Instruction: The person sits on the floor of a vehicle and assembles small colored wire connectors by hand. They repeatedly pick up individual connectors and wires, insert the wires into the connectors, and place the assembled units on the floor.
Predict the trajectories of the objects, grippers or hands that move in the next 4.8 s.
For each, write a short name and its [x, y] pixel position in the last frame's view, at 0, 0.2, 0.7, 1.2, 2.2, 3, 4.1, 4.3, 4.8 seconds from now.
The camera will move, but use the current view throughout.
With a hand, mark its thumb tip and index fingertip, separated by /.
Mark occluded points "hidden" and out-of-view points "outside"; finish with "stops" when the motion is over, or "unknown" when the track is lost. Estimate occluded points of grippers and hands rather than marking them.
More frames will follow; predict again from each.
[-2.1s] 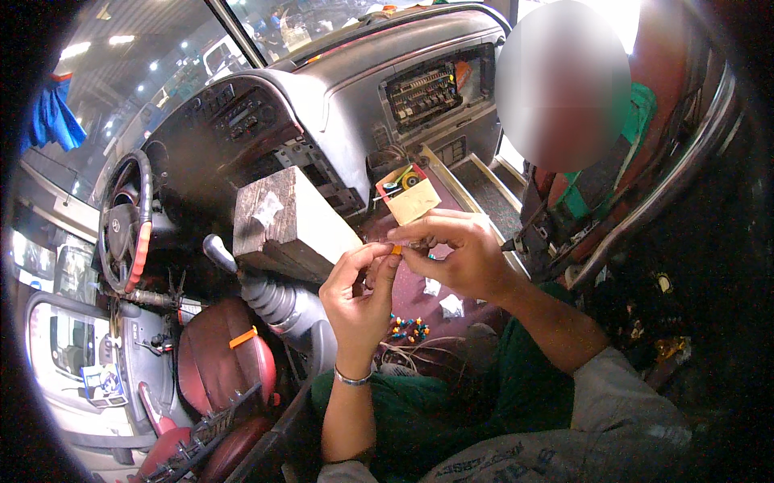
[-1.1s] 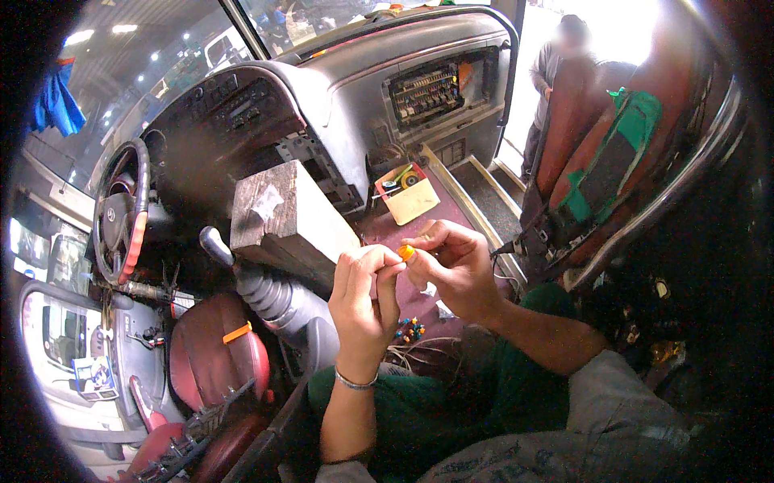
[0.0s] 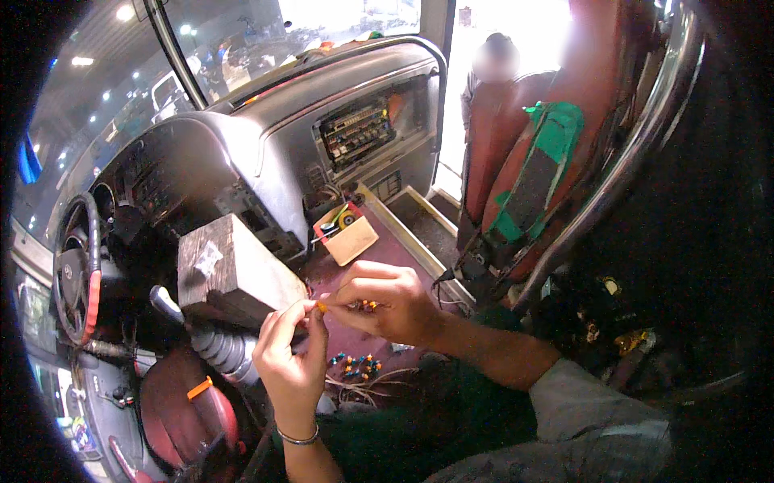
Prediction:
small orange connector with clear insert: [322, 307] [325, 308] [317, 316] [323, 305] [298, 304] [313, 303] [318, 305] [318, 308] [323, 311]
left hand: [314, 314]/[308, 304] [318, 313]/[312, 304] [319, 323]/[310, 313] [296, 307]/[302, 296] [277, 304]/[296, 295] [299, 302]/[309, 297] [315, 309]/[306, 298] [318, 312]/[308, 301] [327, 320]/[313, 306]
right hand: [333, 312]/[332, 303] [334, 313]/[332, 302] [329, 321]/[328, 311] [333, 309]/[332, 299] [338, 307]/[322, 298] [339, 308]/[331, 294] [343, 306]/[334, 293] [346, 308]/[339, 297] [349, 308]/[341, 300]

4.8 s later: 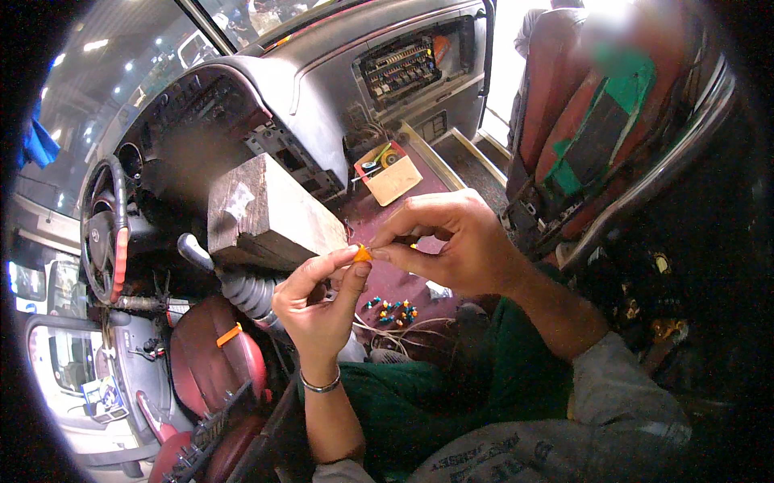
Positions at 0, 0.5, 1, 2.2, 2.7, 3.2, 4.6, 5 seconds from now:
left hand: [365, 265]/[351, 249] [366, 266]/[350, 247] [359, 260]/[346, 241] [358, 258]/[352, 243] [354, 256]/[342, 240] [361, 257]/[348, 242] [354, 251]/[345, 239] [354, 250]/[346, 233]

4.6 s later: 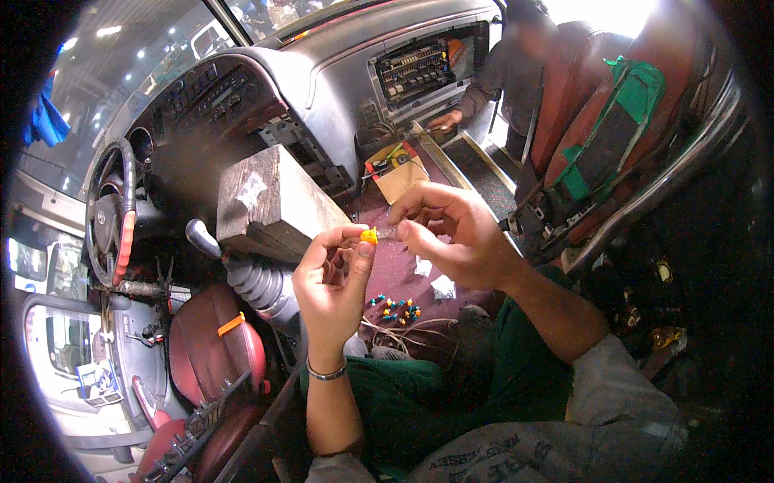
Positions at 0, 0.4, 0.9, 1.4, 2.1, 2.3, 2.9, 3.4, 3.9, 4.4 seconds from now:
small orange connector with clear insert: [370, 237] [373, 237] [372, 238] [364, 241] [412, 244] stops
small clear plastic parts bag: [443, 287] [443, 287] [443, 287] [443, 287] [443, 287] [443, 287] [443, 287] [441, 273] [416, 276] [416, 276]
left hand: [369, 242]/[360, 229] [369, 240]/[361, 224] [375, 244]/[362, 229] [353, 259]/[333, 234] [367, 280]/[349, 255] [364, 278]/[347, 257] [366, 273]/[351, 253] [371, 275]/[356, 254] stops
right hand: [400, 235]/[397, 231] [399, 240]/[395, 231] [394, 243]/[394, 236] [406, 213]/[413, 210] [443, 241]/[445, 241] [452, 238]/[454, 239] [418, 307]/[411, 295] [438, 282]/[432, 278] [419, 310]/[412, 304] [427, 302]/[421, 300]

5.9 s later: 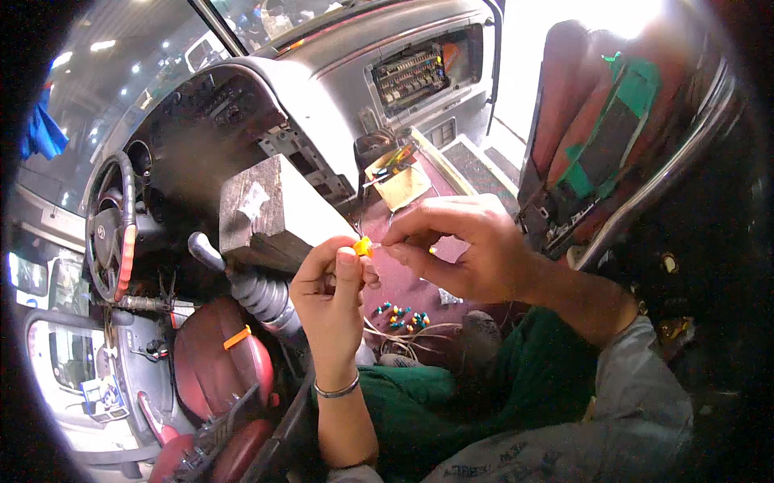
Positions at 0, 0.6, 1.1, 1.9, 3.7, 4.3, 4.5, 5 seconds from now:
small orange connector with clear insert: [363, 246] [368, 245] [375, 240] [378, 228] [375, 231] [379, 224] [379, 222] [385, 215]
left hand: [341, 246]/[351, 234] [348, 247]/[355, 234] [364, 248]/[359, 229] [375, 245]/[356, 230] [363, 227]/[379, 222] [364, 222]/[381, 220] [370, 224]/[379, 222] [380, 235]/[374, 218]
right hand: [406, 254]/[396, 242] [409, 246]/[399, 236] [407, 245]/[389, 227] [396, 244]/[394, 230] [376, 238]/[386, 253] [385, 230]/[394, 243] [386, 225]/[394, 241] [400, 206]/[409, 233]

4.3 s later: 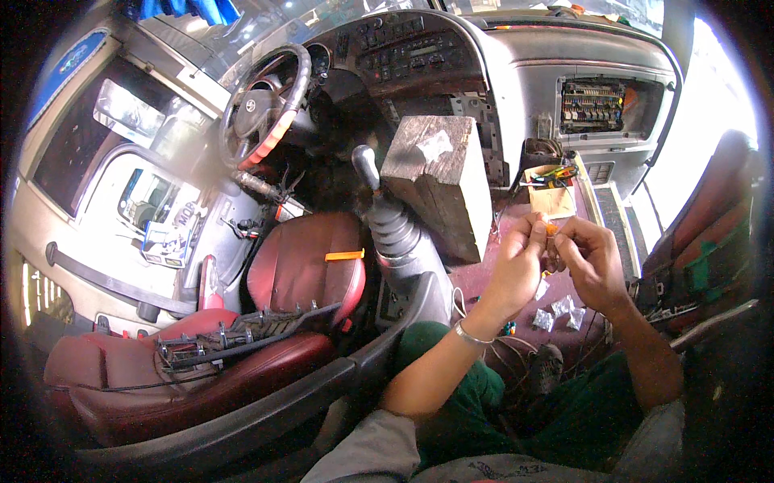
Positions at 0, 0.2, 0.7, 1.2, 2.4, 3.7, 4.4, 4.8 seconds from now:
left hand: [540, 220]/[552, 226] [548, 224]/[552, 226] [553, 238]/[556, 221] [552, 238]/[550, 224] [535, 219]/[545, 219] [540, 220]/[549, 224] [537, 220]/[539, 206] [541, 224]/[539, 209]
right hand: [558, 236]/[557, 251] [561, 232]/[559, 249] [579, 222]/[573, 249] [560, 241]/[552, 243] [554, 244]/[549, 253] [560, 236]/[563, 243] [563, 229]/[562, 221] [564, 227]/[562, 219]

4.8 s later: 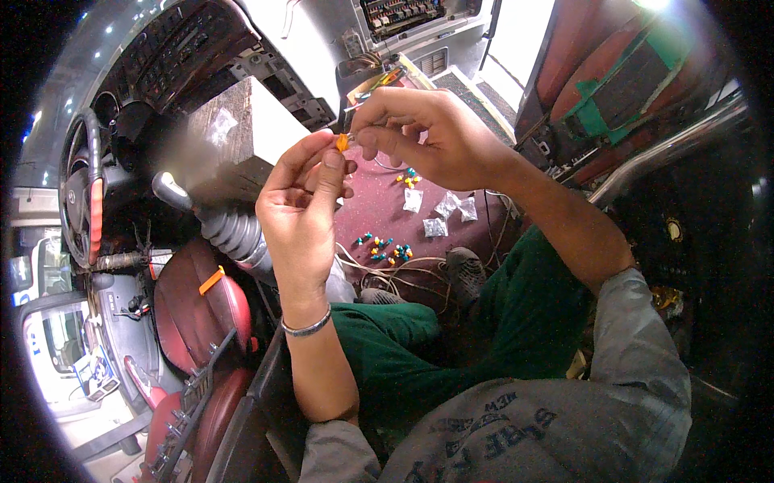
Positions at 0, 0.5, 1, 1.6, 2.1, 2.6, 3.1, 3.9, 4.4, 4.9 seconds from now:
small orange connector with clear insert: [342, 142] [342, 141] [343, 141] [342, 141] [333, 139] [261, 137] [257, 129] [249, 137] [252, 140] [255, 139]
left hand: [333, 152]/[328, 135] [333, 149]/[329, 137] [342, 150]/[326, 143] [339, 148]/[326, 143] [318, 149]/[305, 137] [250, 158]/[255, 138] [245, 156]/[247, 136] stops
right hand: [365, 141]/[360, 132] [366, 147]/[371, 142] [368, 153]/[371, 149] [361, 157]/[364, 149] [349, 151]/[370, 149] [433, 259]/[421, 251] [441, 263]/[413, 270] [404, 162]/[380, 159] [442, 158]/[434, 161] [434, 166]/[426, 168]

